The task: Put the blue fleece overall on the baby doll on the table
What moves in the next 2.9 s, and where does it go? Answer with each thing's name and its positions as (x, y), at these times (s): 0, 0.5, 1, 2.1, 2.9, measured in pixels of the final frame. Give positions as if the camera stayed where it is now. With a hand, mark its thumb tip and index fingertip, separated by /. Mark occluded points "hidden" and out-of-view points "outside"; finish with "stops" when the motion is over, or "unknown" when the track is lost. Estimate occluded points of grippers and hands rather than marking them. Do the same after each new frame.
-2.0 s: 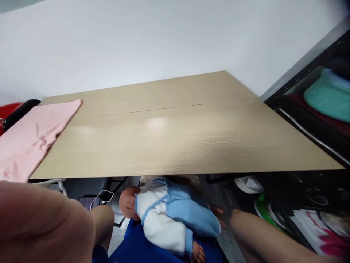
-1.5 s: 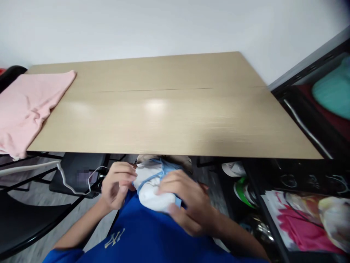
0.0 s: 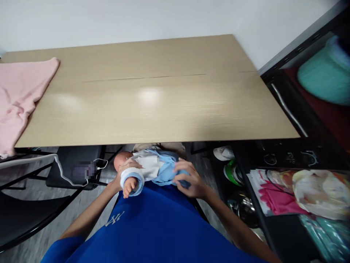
blue fleece overall: (168, 169) (172, 169) (173, 171) (176, 170) (233, 171)
left hand: (136, 173)/(141, 168) (145, 149)/(141, 151) (141, 158)/(138, 160) (138, 155)/(134, 156) (135, 154)/(132, 153)
right hand: (177, 180)/(173, 179) (144, 148)/(149, 150) (167, 145)/(172, 149) (187, 168)/(191, 168) (270, 171)/(278, 180)

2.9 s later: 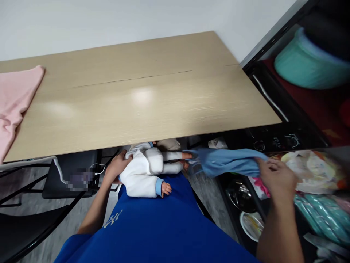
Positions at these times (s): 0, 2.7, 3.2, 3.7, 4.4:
baby doll in white outfit: (145, 165) (147, 124) (147, 111) (145, 98) (145, 96)
left hand: (131, 156)/(129, 156) (118, 76)/(146, 79) (127, 59)/(144, 64) (128, 52)/(141, 58) (132, 51)/(141, 59)
right hand: (258, 158)/(267, 165) (155, 117)/(160, 108) (156, 87)/(157, 91) (163, 88)/(166, 80) (163, 91)/(166, 86)

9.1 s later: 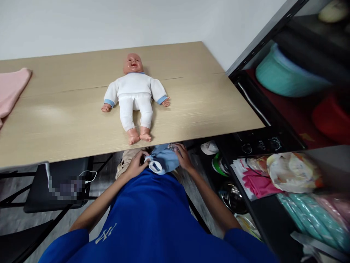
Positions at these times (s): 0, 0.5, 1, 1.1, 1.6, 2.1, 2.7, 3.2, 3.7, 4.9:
blue fleece overall: (163, 159) (155, 163) (153, 167) (149, 164) (147, 151) (141, 141) (142, 133) (145, 129) (142, 123) (142, 118)
left hand: (149, 159)/(148, 157) (147, 162)/(149, 161) (150, 163)/(144, 158) (146, 149)/(141, 148) (130, 139)/(131, 136) (123, 136)/(132, 132) (133, 143)/(134, 137) (134, 123)/(135, 125) (129, 123)/(127, 119) (127, 123)/(126, 120)
right hand: (174, 151)/(170, 147) (162, 158)/(160, 158) (157, 162)/(156, 151) (157, 166)/(157, 157) (151, 155)/(138, 137) (153, 153)/(138, 133) (140, 141)/(134, 126) (143, 124)/(142, 119) (138, 123)/(142, 123) unknown

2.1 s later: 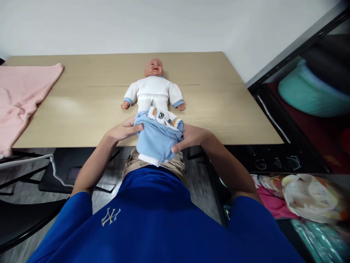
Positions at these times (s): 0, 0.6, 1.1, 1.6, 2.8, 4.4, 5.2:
blue fleece overall: (158, 137) (159, 130) (159, 127) (157, 122) (158, 117) (166, 111) (166, 111)
left hand: (144, 129)/(150, 128) (151, 137)/(150, 133) (149, 121)/(150, 123) (145, 120)/(143, 117) (144, 120)/(142, 117) (168, 109)/(166, 108) (167, 110)/(163, 115)
right hand: (168, 149)/(154, 130) (156, 137)/(151, 123) (157, 123)/(157, 119) (153, 121)/(156, 122) unknown

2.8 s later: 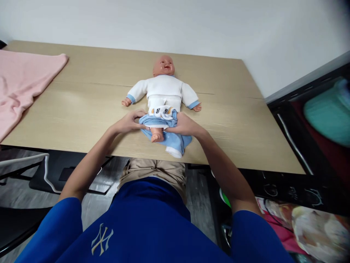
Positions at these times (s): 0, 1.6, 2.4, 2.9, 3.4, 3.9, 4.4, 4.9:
blue fleece overall: (166, 128) (176, 126) (176, 124) (179, 128) (178, 130) (174, 136) (173, 136) (173, 127)
left hand: (149, 129)/(148, 125) (179, 122)/(176, 119) (178, 124)/(172, 127) (172, 143)/(169, 137) (179, 139)/(180, 132) (168, 137)/(169, 127) (170, 137)/(174, 123) (173, 132)/(172, 124)

